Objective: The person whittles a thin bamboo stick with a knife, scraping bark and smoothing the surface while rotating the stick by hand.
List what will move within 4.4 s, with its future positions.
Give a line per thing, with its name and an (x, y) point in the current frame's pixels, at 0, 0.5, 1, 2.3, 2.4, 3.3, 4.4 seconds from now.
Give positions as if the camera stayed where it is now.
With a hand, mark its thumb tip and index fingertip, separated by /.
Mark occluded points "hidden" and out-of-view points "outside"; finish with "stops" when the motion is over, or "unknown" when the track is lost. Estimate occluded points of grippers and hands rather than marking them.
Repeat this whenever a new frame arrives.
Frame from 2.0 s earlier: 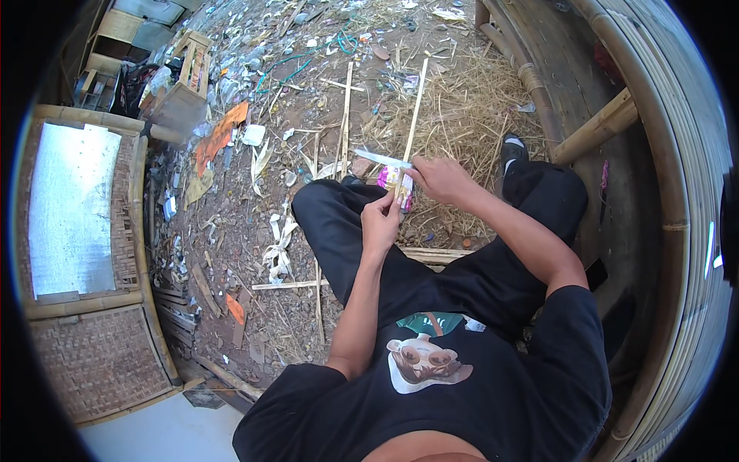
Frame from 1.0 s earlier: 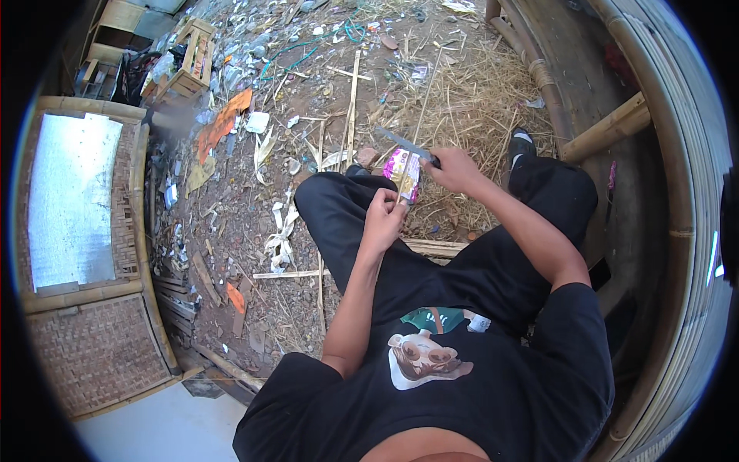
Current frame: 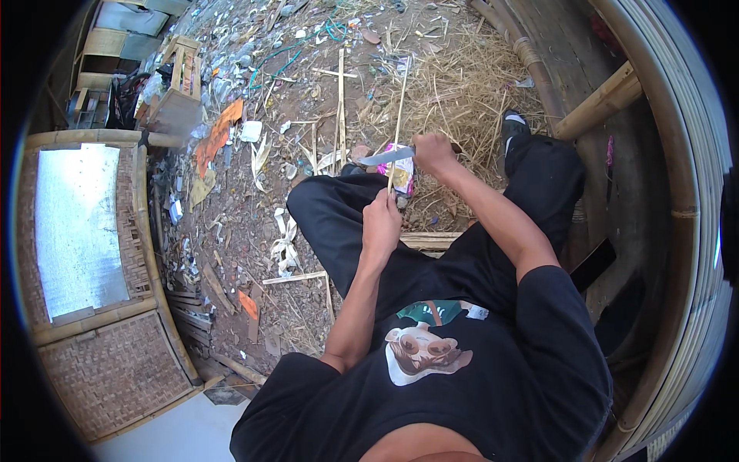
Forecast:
thin bamboo stick: (395, 148) (383, 196) (392, 174) (391, 193) (389, 187) (388, 200) (408, 177)
knife with dark handle: (400, 154) (437, 115) (395, 156) (421, 114) (403, 135) (441, 105) (464, 84)
left hand: (392, 191)/(392, 192) (383, 226)/(391, 236) (387, 206)/(388, 224) (379, 246)/(377, 261) (380, 242)/(378, 257) (377, 267)/(376, 280) (354, 266)/(355, 260)
right hand: (418, 143)/(419, 145) (441, 123)/(443, 122) (413, 158)/(421, 157) (439, 122)/(441, 122) (425, 139)/(428, 140) (457, 121)/(458, 123) (438, 92)/(461, 95)

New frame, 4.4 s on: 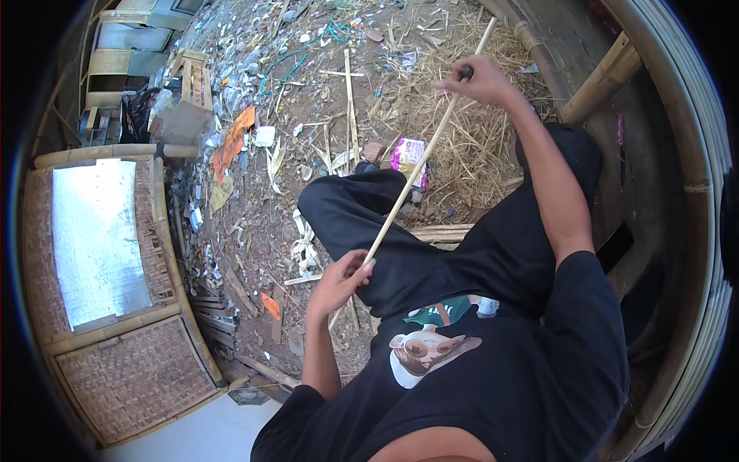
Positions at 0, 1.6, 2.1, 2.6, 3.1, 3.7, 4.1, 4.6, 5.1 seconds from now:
thin bamboo stick: (417, 170) (415, 116) (418, 113) (410, 152) (422, 168) (413, 156) (421, 183) (403, 168) (405, 159)
knife with dark handle: (465, 73) (426, 131) (406, 140) (407, 144) (459, 99) (420, 123) (453, 108) (408, 147) (406, 144)
left hand: (367, 260)/(370, 254) (407, 170)/(414, 182) (413, 155)/(411, 149) (411, 164)/(418, 164) (411, 214)/(419, 211) (410, 183)/(413, 180) (404, 241)/(412, 237) (394, 211)/(395, 202) (402, 201)/(402, 196)
right hand: (440, 83)/(464, 85) (440, 143)/(447, 136) (425, 144)/(431, 143) (427, 135)/(429, 140) (471, 110)/(473, 112) (441, 129)/(442, 130) (469, 115)/(470, 114) (429, 150)/(432, 148) (433, 137)/(435, 138)

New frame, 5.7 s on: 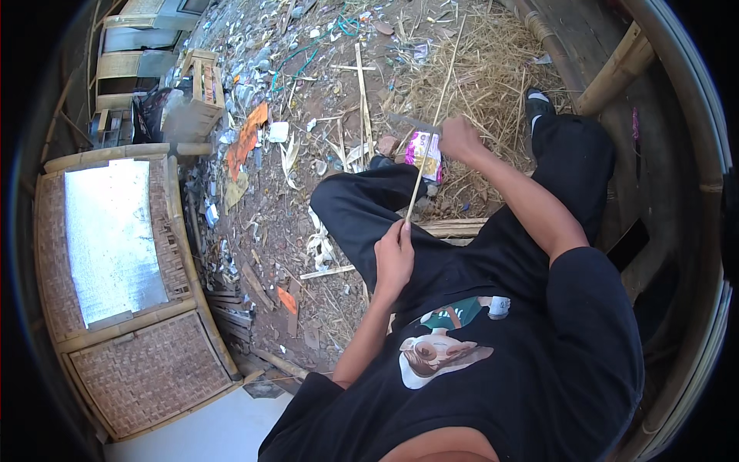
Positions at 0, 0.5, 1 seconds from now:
thin bamboo stick: (423, 167) (414, 156) (421, 165)
knife with dark handle: (427, 127) (409, 148) (439, 110)
left hand: (407, 223)/(407, 223) (411, 189)/(411, 189) (412, 213)/(414, 216)
right hand: (446, 136)/(448, 133) (430, 150)/(435, 147) (453, 115)/(454, 118)

